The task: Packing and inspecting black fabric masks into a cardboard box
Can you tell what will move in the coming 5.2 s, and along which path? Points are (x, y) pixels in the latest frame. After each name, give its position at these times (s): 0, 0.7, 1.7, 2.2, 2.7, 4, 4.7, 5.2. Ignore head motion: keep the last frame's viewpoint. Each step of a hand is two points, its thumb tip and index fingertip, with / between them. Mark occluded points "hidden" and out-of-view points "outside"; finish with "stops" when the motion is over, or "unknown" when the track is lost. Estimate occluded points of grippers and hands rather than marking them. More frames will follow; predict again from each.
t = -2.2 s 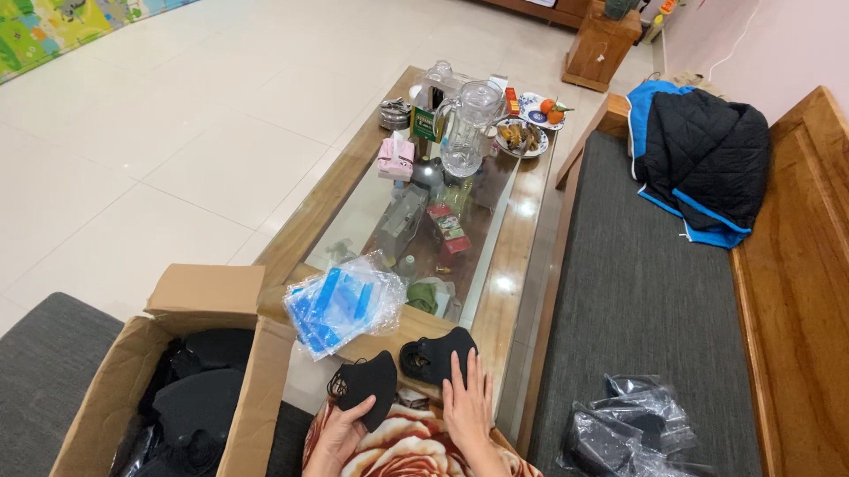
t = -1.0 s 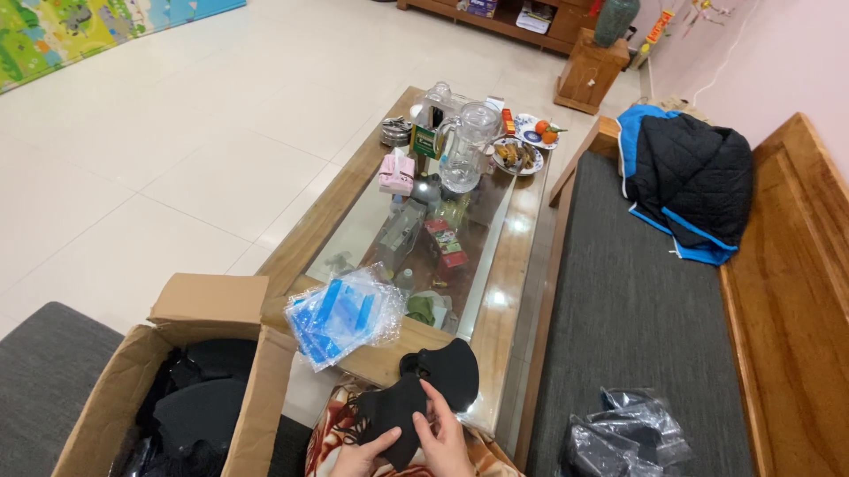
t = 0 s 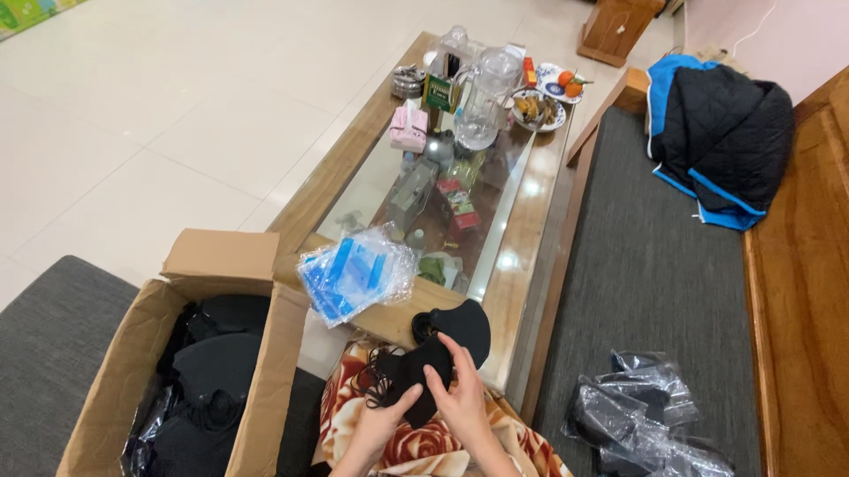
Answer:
bunch of black fabric masks: (415, 376) (400, 374) (382, 369) (383, 366) (389, 367) (404, 379) (392, 366) (373, 359)
black fabric mask: hidden (411, 369) (455, 329) stops
black fabric mask: hidden hidden hidden hidden hidden hidden (402, 364) (426, 355)
left hand: (415, 392)/(414, 382) (413, 385)/(412, 378) (391, 391)/(390, 384) (391, 388)/(389, 373) (395, 390)/(393, 377) (415, 392)/(409, 371) (405, 385)/(402, 375) (384, 386)/(384, 379)
right hand: (430, 370)/(439, 335) (429, 387)/(433, 373) (475, 342)/(485, 326) (473, 342)/(487, 320) (473, 345)/(482, 324) (431, 367)/(431, 353) (421, 384)/(422, 372) (448, 361)/(444, 352)

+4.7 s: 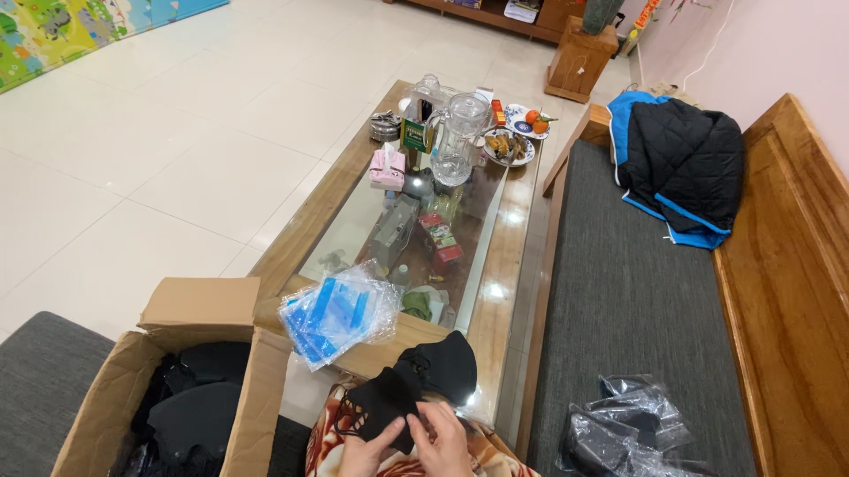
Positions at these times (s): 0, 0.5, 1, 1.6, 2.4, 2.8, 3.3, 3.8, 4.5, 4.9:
bunch of black fabric masks: (382, 404) (363, 398) (359, 404) (366, 405) (379, 405) (388, 409) (397, 423) (387, 417) (366, 402) (370, 404)
black fabric mask: (391, 401) (415, 390) (445, 362) (444, 365) (446, 365) (446, 365) (446, 365) (446, 365) hidden hidden
black fabric mask: hidden hidden hidden hidden hidden hidden hidden (393, 413) (441, 356) (445, 361)
left hand: (396, 424)/(393, 414) (375, 426)/(375, 419) (370, 429)/(366, 412) (375, 431)/(370, 418) (385, 430)/(381, 415) (396, 434)/(396, 423) (403, 449)/(402, 434) (396, 436)/(394, 428) (375, 430)/(368, 423) (380, 432)/(372, 426)
right hand: (412, 421)/(412, 409) (437, 396)/(433, 386) (466, 378)/(471, 367) (466, 381)/(472, 360) (458, 381)/(463, 363) (414, 416)/(419, 386) (419, 405)/(416, 390) (411, 417)/(413, 407) (454, 380)/(452, 378) (465, 380)/(472, 368)

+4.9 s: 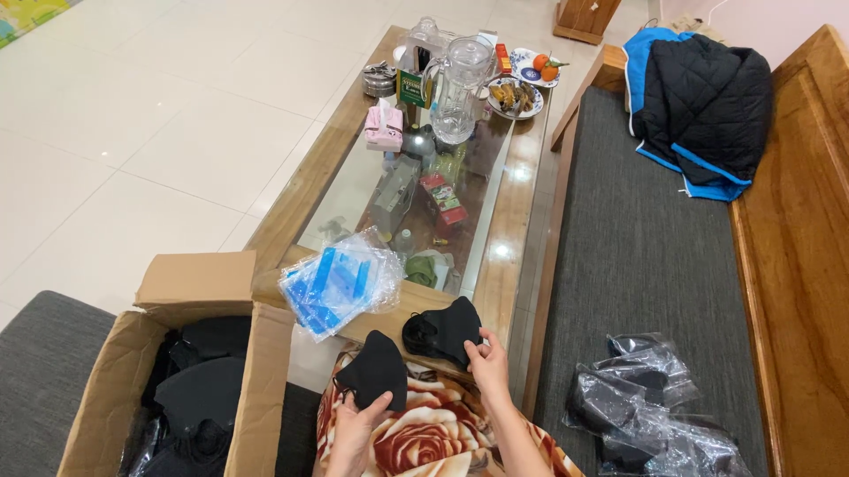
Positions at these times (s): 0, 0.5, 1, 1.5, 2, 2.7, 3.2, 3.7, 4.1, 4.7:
bunch of black fabric masks: (374, 370) (377, 371) (376, 371) (388, 367) (396, 382) (383, 372) (360, 371) (366, 372) (370, 369) (375, 370)
black fabric mask: hidden hidden hidden hidden hidden (388, 383) (446, 327) stops
left hand: (384, 397)/(377, 391) (387, 398)/(381, 388) (386, 396)/(379, 387) (395, 394)/(393, 385) (406, 403)/(404, 388) (393, 401)/(389, 390) (372, 395)/(368, 383) (377, 395)/(372, 388) (380, 392)/(373, 385) (384, 391)/(379, 387)
right hand: (469, 344)/(476, 331) (456, 345)/(471, 318) (432, 360)/(436, 330) (425, 359)/(429, 330) (415, 367)/(409, 348) (415, 386)/(410, 377) (466, 346)/(468, 341) (468, 348)/(481, 325) (465, 350)/(475, 327) (464, 350)/(473, 327)

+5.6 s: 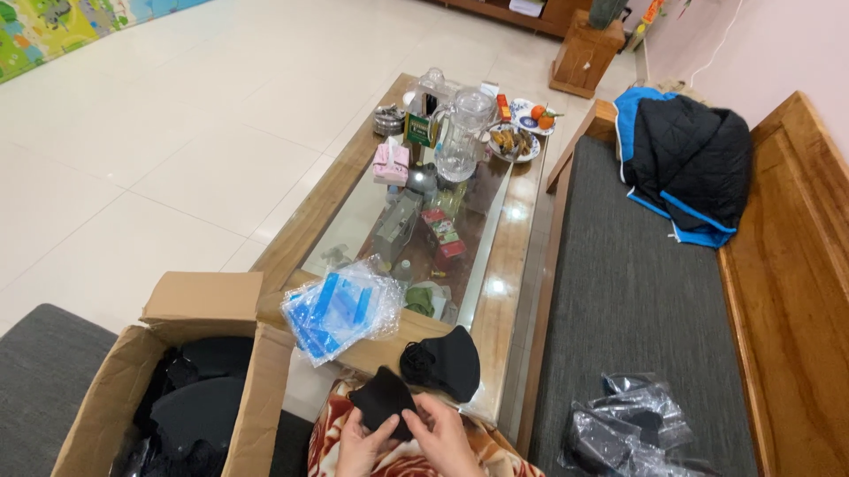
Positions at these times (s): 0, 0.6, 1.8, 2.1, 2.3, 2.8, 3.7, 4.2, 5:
bunch of black fabric masks: (383, 400) (451, 361) hidden hidden hidden hidden hidden hidden hidden
stack of black fabric masks: (443, 363) (443, 363) (451, 365) (454, 372) (454, 368) (455, 371) (443, 377) (440, 376) (468, 373)
left hand: (392, 422)/(382, 410) (379, 427)/(363, 404) (436, 381)/(448, 339) (433, 381)/(449, 351) (437, 381)/(450, 351) (438, 382)/(453, 355) (432, 362)/(422, 337) (424, 360)/(433, 360) (377, 325)/(372, 313)
right hand: (408, 416)/(406, 409) (471, 373)/(476, 363) (450, 384)/(459, 358) (451, 388)/(461, 359) (453, 386)/(463, 358) (459, 387)/(464, 359) (453, 385)/(449, 361) (449, 386)/(446, 365) (482, 384)/(479, 380)

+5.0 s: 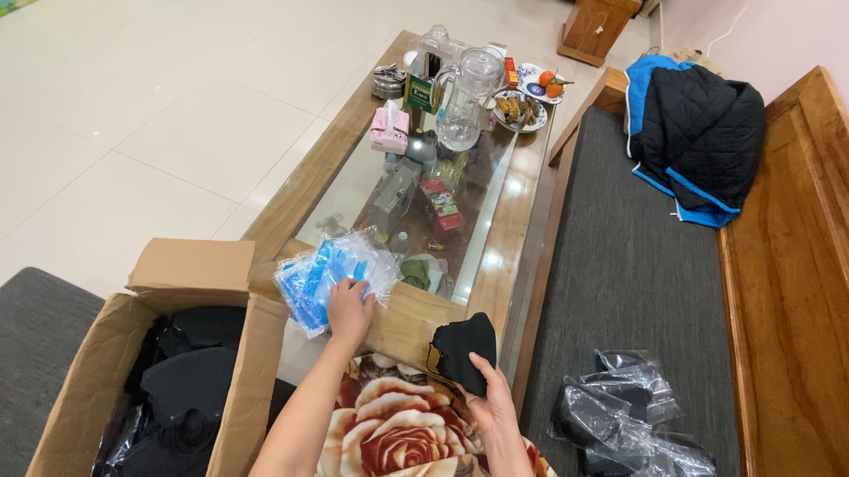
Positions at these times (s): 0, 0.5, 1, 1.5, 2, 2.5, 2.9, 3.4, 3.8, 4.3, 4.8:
stack of black fabric masks: (464, 350) (465, 352) (475, 355) (482, 351) (459, 366) (468, 357) (471, 360) (451, 370) (450, 351) (452, 369) (412, 362)
clear plastic bag with blue print: (338, 276) (337, 278) (349, 273) (403, 300) (426, 307) (444, 308) (459, 327) (436, 344) (442, 341) (449, 367) (422, 365)
left hand: (371, 296)/(366, 283) (353, 285)/(355, 281) (358, 292)/(356, 288) (408, 333)/(411, 325) (425, 348)/(441, 321) (444, 367)/(455, 347) (447, 371)/(416, 331) (446, 384)/(447, 354) (452, 387)/(454, 375) (412, 376)/(401, 321) (401, 366)/(412, 350)
right hand: (477, 359)/(473, 354) (478, 362)/(477, 356) (488, 365)/(484, 358) (494, 361)/(491, 351) (467, 371)/(464, 362) (469, 362)/(471, 345) (481, 359)/(478, 351) (483, 355)/(468, 351) (472, 369)/(473, 346) (472, 377)/(471, 343) (473, 368)/(502, 339)

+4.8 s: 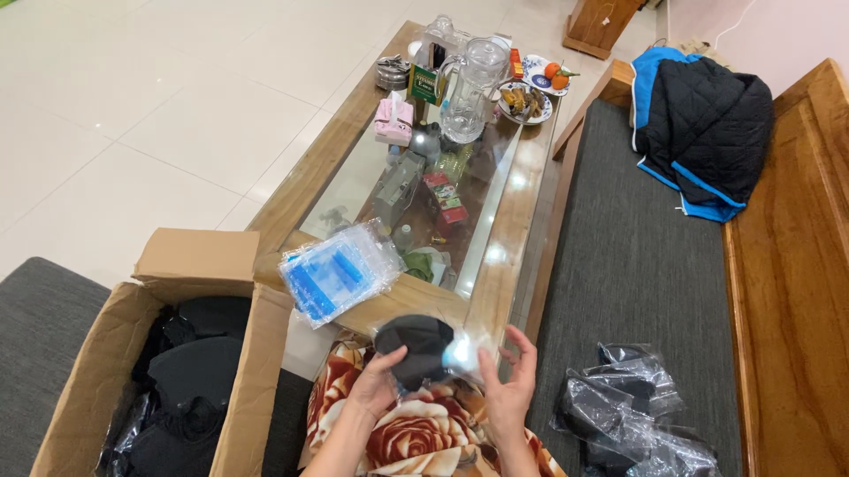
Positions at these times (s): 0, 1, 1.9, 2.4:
stack of black fabric masks: (415, 350) (444, 329) (447, 329) (564, 355)
clear plastic bag with blue print: (424, 352) (444, 329) (448, 329) (565, 354)
left hand: (404, 354)/(415, 338) (423, 341)/(432, 310) (430, 338)/(434, 310) (388, 383)/(388, 366)
right hand: (475, 355)/(504, 327) (451, 351)/(465, 314) (449, 351)/(460, 321) (571, 376)/(586, 373)

